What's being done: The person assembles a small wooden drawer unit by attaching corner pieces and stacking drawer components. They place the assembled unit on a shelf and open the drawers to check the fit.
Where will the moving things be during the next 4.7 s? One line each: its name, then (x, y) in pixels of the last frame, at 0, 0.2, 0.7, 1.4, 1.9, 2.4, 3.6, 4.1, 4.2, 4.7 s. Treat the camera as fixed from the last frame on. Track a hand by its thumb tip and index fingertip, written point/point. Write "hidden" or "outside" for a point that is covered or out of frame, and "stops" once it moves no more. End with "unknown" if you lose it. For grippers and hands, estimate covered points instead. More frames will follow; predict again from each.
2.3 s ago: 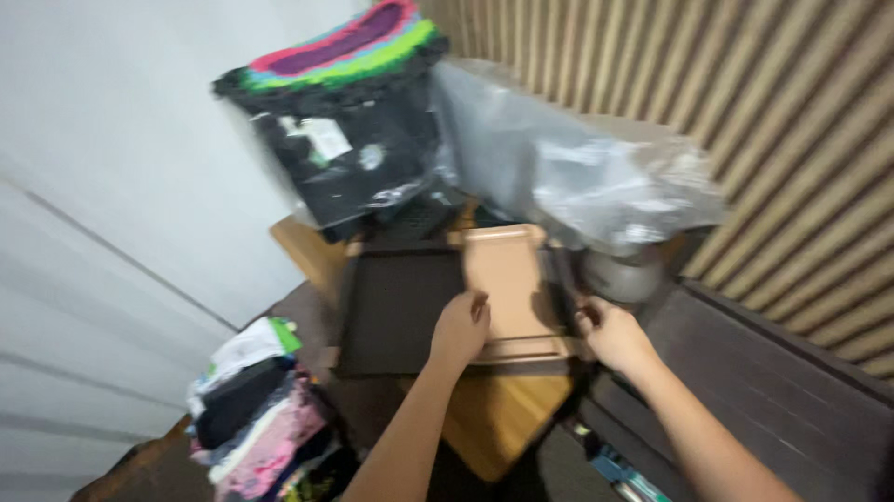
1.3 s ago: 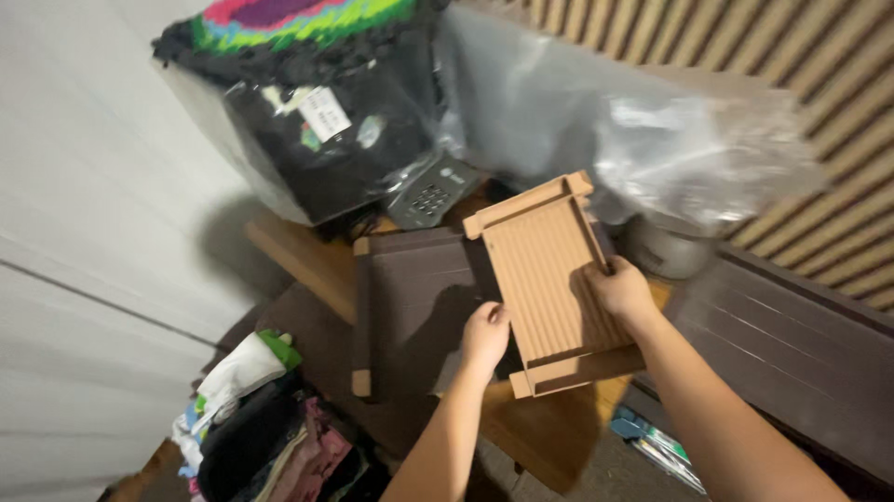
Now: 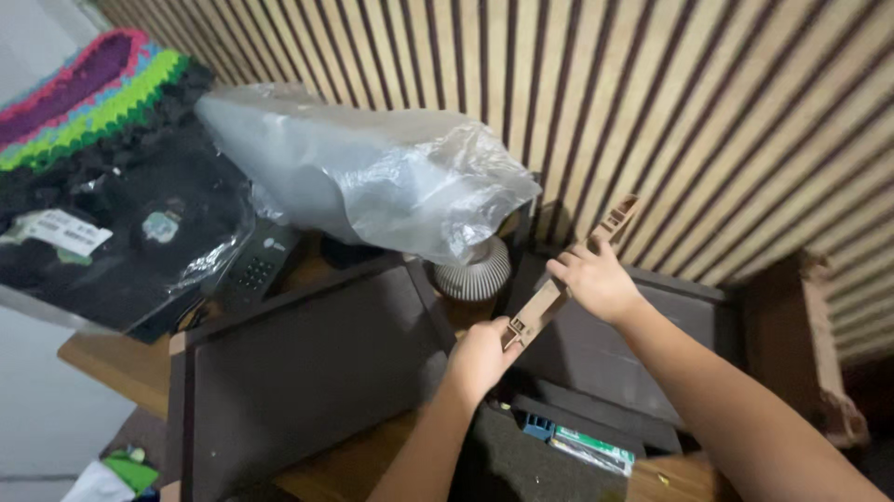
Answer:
tan plastic side panel: (562, 283) (547, 280) (539, 276) (545, 282) (544, 269) (537, 267) (494, 277) stops
dark brown top panel with tan corners: (307, 374) (307, 374) (307, 374) (307, 374) (307, 374) (307, 374) (307, 374) (358, 357) (356, 353) (455, 388)
left hand: (520, 345)/(511, 333) (515, 349)/(502, 342) (515, 348)/(500, 342) (517, 347)/(503, 345) (527, 329)/(508, 296) (536, 335)/(521, 300) (201, 392)/(169, 390) (193, 409)/(166, 418) (188, 412)/(161, 420) (227, 379)/(198, 367)
right hand: (569, 284)/(562, 274) (552, 279)/(544, 270) (540, 276)/(531, 268) (558, 277)/(541, 256) (551, 241)/(563, 226) (553, 224)/(556, 212) (325, 303)/(320, 294) (268, 308)/(268, 287) (265, 307)/(266, 288) (353, 285)/(363, 260)

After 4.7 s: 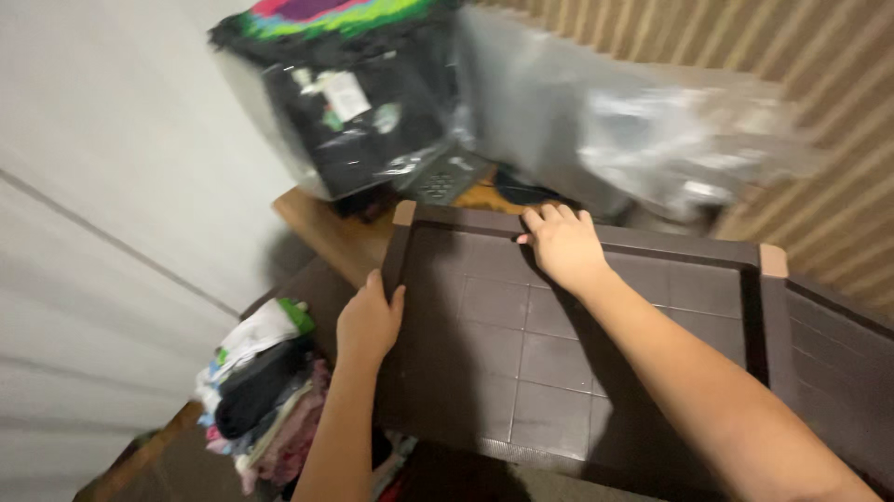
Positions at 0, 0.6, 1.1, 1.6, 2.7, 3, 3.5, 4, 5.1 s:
dark brown top panel with tan corners: (576, 349) (886, 458) (865, 385) (833, 375) (835, 341) (820, 334) (808, 328) (821, 327) (821, 367)
left hand: (398, 289)/(373, 275) (671, 312)/(643, 294) (697, 261)/(674, 245) (683, 268)/(669, 253) (623, 287)/(624, 284) (627, 327)/(620, 311) (624, 327)/(613, 314) (622, 274)/(623, 264) (684, 254)/(661, 257)
right hand: (518, 238)/(528, 219) (856, 313)/(874, 294) (831, 266)/(845, 250) (798, 272)/(805, 256) (675, 305)/(663, 275) (657, 310)/(641, 283) (645, 302)/(631, 282) (674, 273)/(662, 256) (725, 233)/(727, 213)

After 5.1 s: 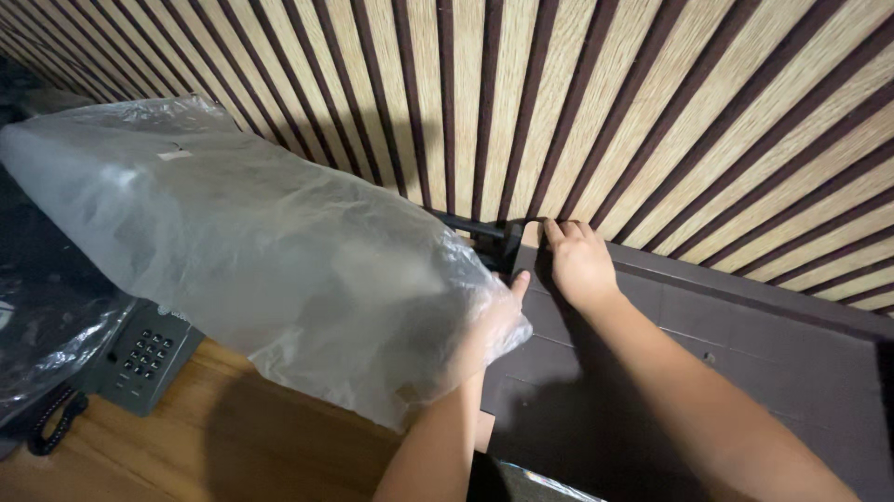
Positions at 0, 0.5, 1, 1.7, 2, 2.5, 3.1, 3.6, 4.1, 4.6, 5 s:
dark brown top panel with tan corners: (698, 383) (692, 402) (597, 379) (604, 405) (614, 401) (600, 359) (689, 271) (740, 299) (721, 409) stops
left hand: (519, 281)/(498, 285) (581, 273)/(572, 252) (827, 279)/(864, 261) (859, 273)/outside (855, 269)/outside (862, 276)/outside outside outside outside outside/(880, 350) (737, 400)/(718, 351)
right hand: (553, 247)/(548, 220) (620, 247)/(623, 227) (866, 319)/(848, 303) (768, 260)/(737, 245) (780, 261)/(745, 253) (826, 332)/(805, 315) outside outside outside outside (797, 310)/(820, 336)

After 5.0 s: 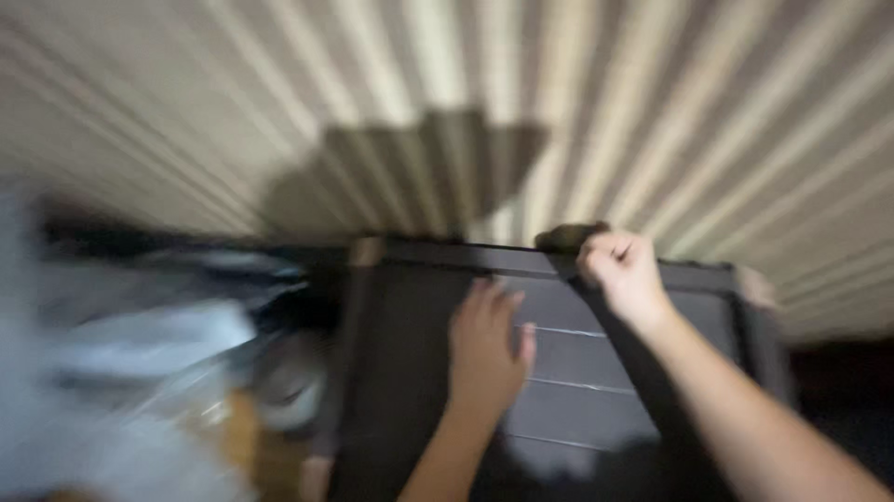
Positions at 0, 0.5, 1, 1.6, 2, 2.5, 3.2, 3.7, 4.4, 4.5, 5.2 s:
left hand: (525, 328)/(509, 291) (432, 357)/(403, 321) (368, 362)/(375, 345) (338, 356)/(355, 349) (362, 370)/(382, 361) (465, 311)/(464, 291) (439, 256)/(424, 241) (429, 293)/(402, 308) (443, 298)/(417, 318) (438, 293)/(406, 304) (415, 285)/(396, 306)
right hand: (588, 256)/(601, 275) (425, 219)/(444, 247) (399, 299)/(419, 315) (325, 383)/(335, 388) (339, 369)/(341, 372) (570, 272)/(584, 300) (693, 232)/(690, 254) (428, 203)/(446, 221) (432, 222)/(441, 237) (428, 233)/(434, 231) (423, 213)/(437, 227)

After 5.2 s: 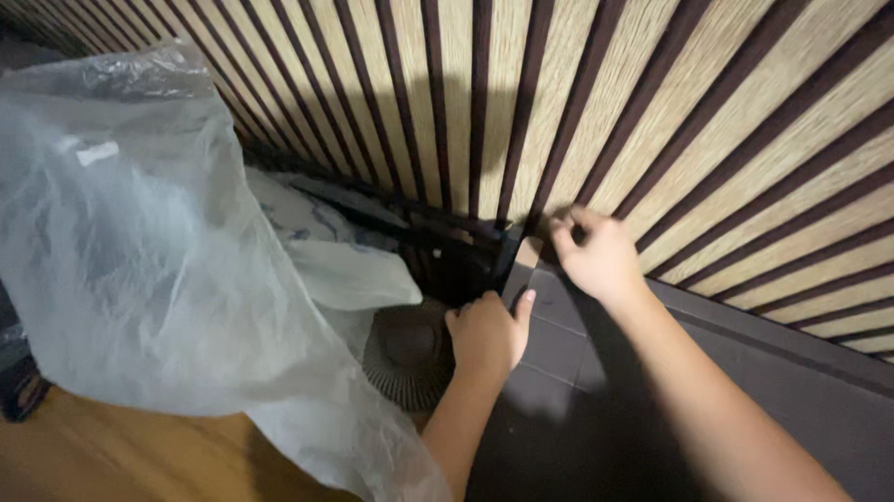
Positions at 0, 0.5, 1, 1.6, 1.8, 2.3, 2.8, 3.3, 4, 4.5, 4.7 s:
left hand: (529, 292)/(495, 310) (527, 292)/(497, 306) (562, 300)/(545, 275) (784, 309)/(771, 259) (785, 295)/(780, 249) (834, 355)/(826, 313) (544, 351)/(536, 319) (472, 321)/(491, 314) outside/(806, 496) outside outside
right hand: (556, 215)/(565, 233) (540, 214)/(555, 239) (794, 257)/(796, 284) outside outside outside (728, 405)/(739, 435) (501, 281)/(509, 294) outside outside outside

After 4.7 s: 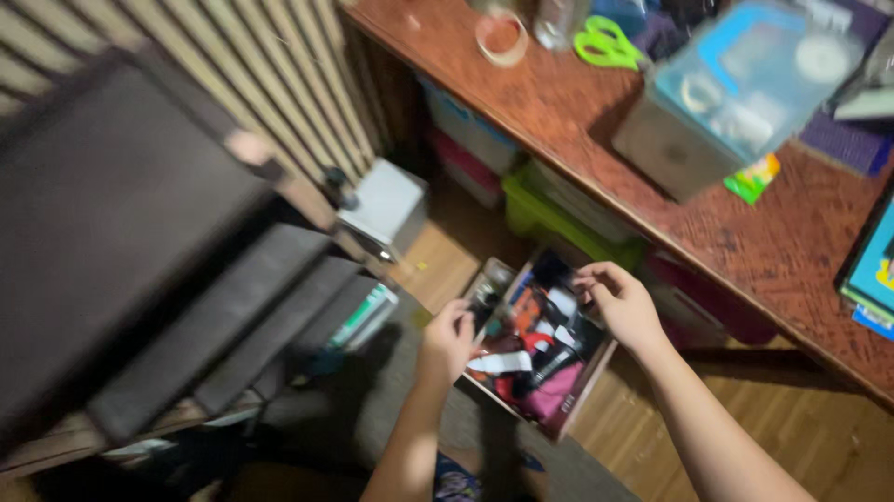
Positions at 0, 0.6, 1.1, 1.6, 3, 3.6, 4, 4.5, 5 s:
tan drawer full of tools: (542, 344) (538, 353) (523, 364) (515, 385) (401, 422) (393, 411) (391, 404) (409, 391) (411, 393)
white tube with pink print: (500, 363) (500, 363) (500, 363) (500, 363) (500, 363) (500, 363) (500, 363) (290, 446) (288, 451)
left hand: (467, 316)/(466, 305) (482, 329)/(472, 316) (449, 336)/(453, 319) (440, 398)/(412, 392) outside outside outside (270, 478)/(278, 478) outside
right hand: (591, 282)/(581, 275) (602, 291)/(602, 284) (606, 316)/(627, 313) (588, 328)/(598, 327) (419, 376)/(427, 365) (386, 360)/(397, 351) outside/(382, 496) (419, 494)/(402, 490) (416, 493)/(399, 488)

